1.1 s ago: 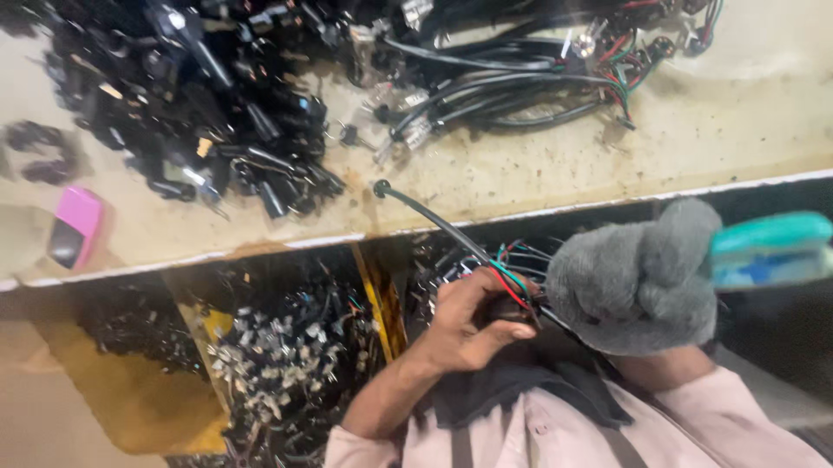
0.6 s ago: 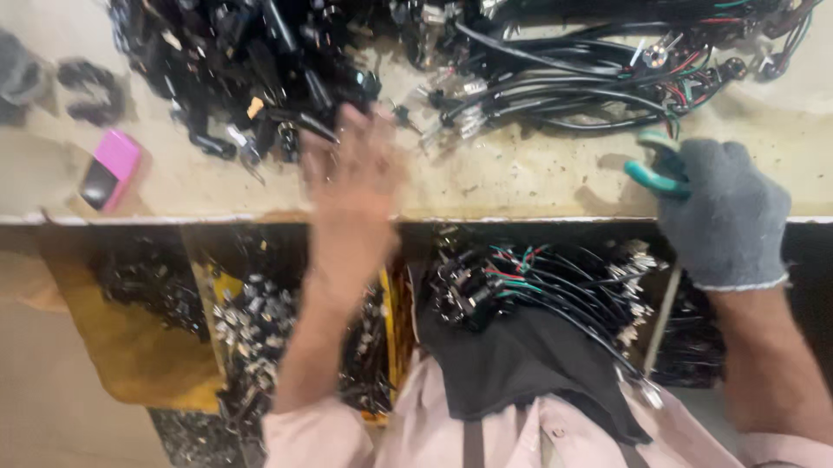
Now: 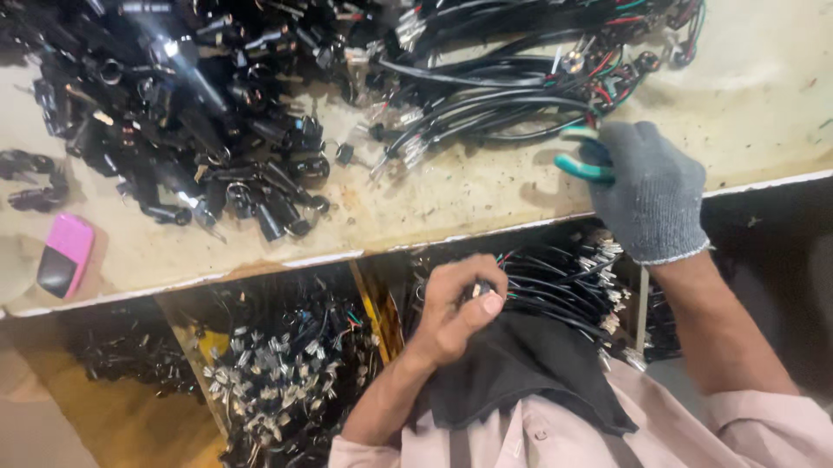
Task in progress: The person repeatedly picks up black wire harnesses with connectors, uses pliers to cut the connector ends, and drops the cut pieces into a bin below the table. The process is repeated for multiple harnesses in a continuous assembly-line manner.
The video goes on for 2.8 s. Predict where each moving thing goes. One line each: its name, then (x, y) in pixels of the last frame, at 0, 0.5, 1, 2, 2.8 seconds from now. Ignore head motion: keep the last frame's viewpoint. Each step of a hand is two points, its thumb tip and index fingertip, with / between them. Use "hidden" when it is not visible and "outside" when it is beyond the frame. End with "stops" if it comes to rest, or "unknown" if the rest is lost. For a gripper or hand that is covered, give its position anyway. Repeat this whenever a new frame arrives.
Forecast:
teal-handled pliers: (588, 156) (584, 153) (513, 327) (606, 173) (584, 216)
black wire harness with connector: hidden hidden (440, 219) (510, 136) (461, 180)
small black cylindrical switch housing: (482, 289) (486, 266) (487, 272) hidden (271, 179)
left hand: (480, 282)/(497, 279) (489, 280)/(496, 246) (500, 277)/(503, 248) (502, 314)/(523, 255) (309, 199)/(292, 178)
right hand: (589, 154)/(608, 141) (586, 153)/(609, 148) (520, 293)/(509, 278) (588, 157)/(591, 143) (581, 202)/(588, 170)

